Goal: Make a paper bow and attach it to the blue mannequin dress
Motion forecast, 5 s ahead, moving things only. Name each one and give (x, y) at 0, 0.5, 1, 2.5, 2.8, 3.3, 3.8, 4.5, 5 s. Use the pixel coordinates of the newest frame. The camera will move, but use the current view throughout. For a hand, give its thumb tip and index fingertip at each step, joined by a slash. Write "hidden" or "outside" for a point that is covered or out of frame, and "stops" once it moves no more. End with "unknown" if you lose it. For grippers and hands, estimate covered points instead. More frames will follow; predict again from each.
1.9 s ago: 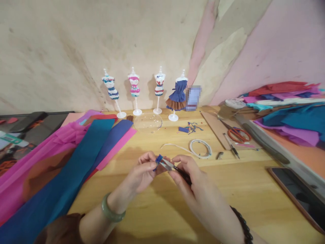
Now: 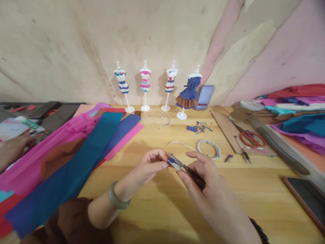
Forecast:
small blue paper bow: (171, 161) (173, 163) (172, 162) (175, 172) (170, 160) (170, 157) (170, 154) (170, 156) (173, 162)
black thread snips: (187, 170) (188, 172) (191, 171) (189, 174) (191, 177) (187, 168) (185, 164) (186, 163) (190, 164)
left hand: (169, 165)/(165, 163) (170, 167)/(166, 165) (169, 166)/(166, 164) (172, 176)/(170, 175) (168, 165)/(166, 164) (169, 162)/(166, 159) (168, 160)/(167, 156) (170, 161)/(168, 159) (171, 165)/(171, 163)
right hand: (182, 171)/(184, 157) (184, 172)/(183, 158) (194, 171)/(191, 159) (192, 173)/(188, 160) (190, 176)/(189, 159) (183, 167)/(181, 152) (181, 165)/(180, 150) (185, 162)/(182, 149) (188, 164)/(185, 146)

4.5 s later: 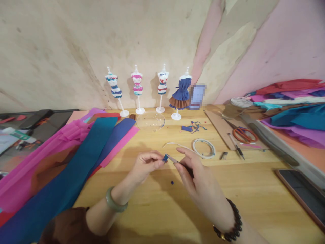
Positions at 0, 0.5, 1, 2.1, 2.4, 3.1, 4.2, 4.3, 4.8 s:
small blue paper bow: (165, 159) (168, 164) (170, 165) (168, 164) (166, 161) (168, 158) (167, 157) (167, 158) (169, 159)
black thread snips: (180, 165) (184, 166) (184, 165) (213, 168) stops
left hand: (165, 164)/(163, 162) (166, 168)/(166, 166) (166, 169)/(168, 167) (165, 168)/(167, 167) (164, 166)/(167, 158) (166, 161)/(165, 155) (170, 160)/(165, 162) (169, 159)/(164, 162) (173, 166)/(170, 170)
right hand: (179, 164)/(176, 151) (182, 166)/(179, 147) (184, 164)/(179, 147) (173, 165)/(161, 149) (174, 162)/(167, 146) (177, 160)/(175, 144) (175, 160)/(175, 144) (175, 160)/(174, 145) (175, 159)/(178, 144)

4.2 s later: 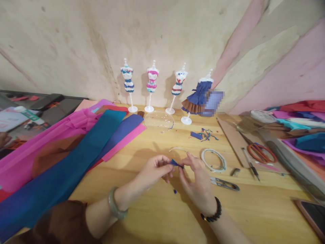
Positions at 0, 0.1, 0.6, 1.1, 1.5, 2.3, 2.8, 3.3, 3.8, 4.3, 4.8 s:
left hand: (178, 167)/(171, 167) (177, 166)/(170, 168) (181, 174)/(175, 178) (175, 165)/(172, 165) (170, 163)/(174, 166) (171, 166)/(177, 169) (170, 165)/(175, 166) (170, 164)/(173, 166) (176, 166)/(165, 161) (176, 168)/(171, 162) (174, 164)/(169, 158)
right hand: (183, 167)/(187, 151) (182, 167)/(185, 151) (183, 166)/(189, 151) (184, 167)/(177, 166) (183, 168)/(176, 167) (183, 169)/(175, 168) (182, 169)/(176, 169) (183, 169)/(177, 169) (181, 169)/(175, 170) (180, 169)/(172, 166) (182, 168)/(174, 165)

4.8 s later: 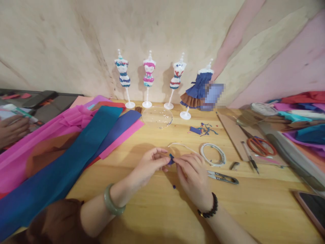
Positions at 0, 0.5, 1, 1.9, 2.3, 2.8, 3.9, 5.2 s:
left hand: (173, 159)/(168, 154) (173, 160)/(167, 160) (170, 162)/(168, 160) (170, 159)/(165, 162) (170, 160)/(167, 164) (171, 160)/(166, 163) (169, 164)/(167, 164) (170, 163)/(165, 150)
right hand: (181, 164)/(172, 161) (179, 164)/(170, 161) (178, 165)/(170, 162) (178, 165)/(169, 162) (178, 165)/(169, 158) (177, 165)/(171, 160) (176, 164)/(172, 159) (179, 164)/(175, 154)

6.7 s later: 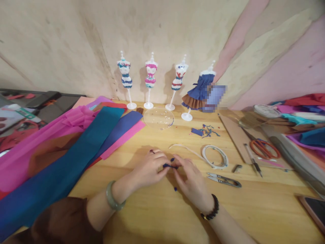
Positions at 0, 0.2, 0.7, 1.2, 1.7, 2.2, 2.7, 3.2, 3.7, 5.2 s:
small blue paper bow: (169, 166) (169, 166) (169, 166) (166, 164) (164, 154) (164, 155) (164, 153) (161, 147) (165, 152) (165, 150)
white tape roll: (215, 157) (215, 157) (215, 157) (215, 157) (215, 157) (215, 157) (215, 157) (211, 157) (205, 159) (198, 160)
left hand: (169, 167)/(173, 168) (169, 168)/(172, 169) (168, 167)/(171, 168) (166, 165)/(169, 169) (160, 157)/(161, 158) (159, 157)/(161, 159) (159, 155)/(161, 157) (162, 149)/(159, 151) (167, 153)/(162, 155) (164, 153)/(161, 155)
right hand: (176, 169)/(172, 156) (176, 169)/(172, 156) (175, 169)/(171, 156) (174, 168)/(168, 156) (227, 153)/(226, 146) (217, 158)/(215, 162) (184, 148)/(179, 146) (187, 156)/(181, 150) (182, 163)/(175, 154) (178, 164)/(172, 163)

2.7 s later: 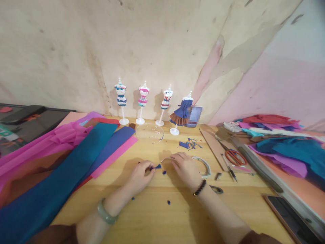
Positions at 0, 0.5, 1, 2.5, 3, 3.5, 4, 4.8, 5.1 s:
white tape roll: (200, 167) (197, 167) (193, 168) (188, 170) stops
left hand: (153, 170)/(155, 171) (156, 163)/(153, 165) (161, 167)/(155, 169) (158, 167)/(155, 169) (160, 170)/(158, 172) (160, 169)/(157, 170) (159, 166)/(155, 168) stops
right hand: (175, 161)/(170, 159) (178, 169)/(173, 163) (174, 175)/(167, 167) (171, 177)/(166, 176) (167, 178)/(164, 176) (168, 177)/(164, 177) (170, 174)/(167, 177) stops

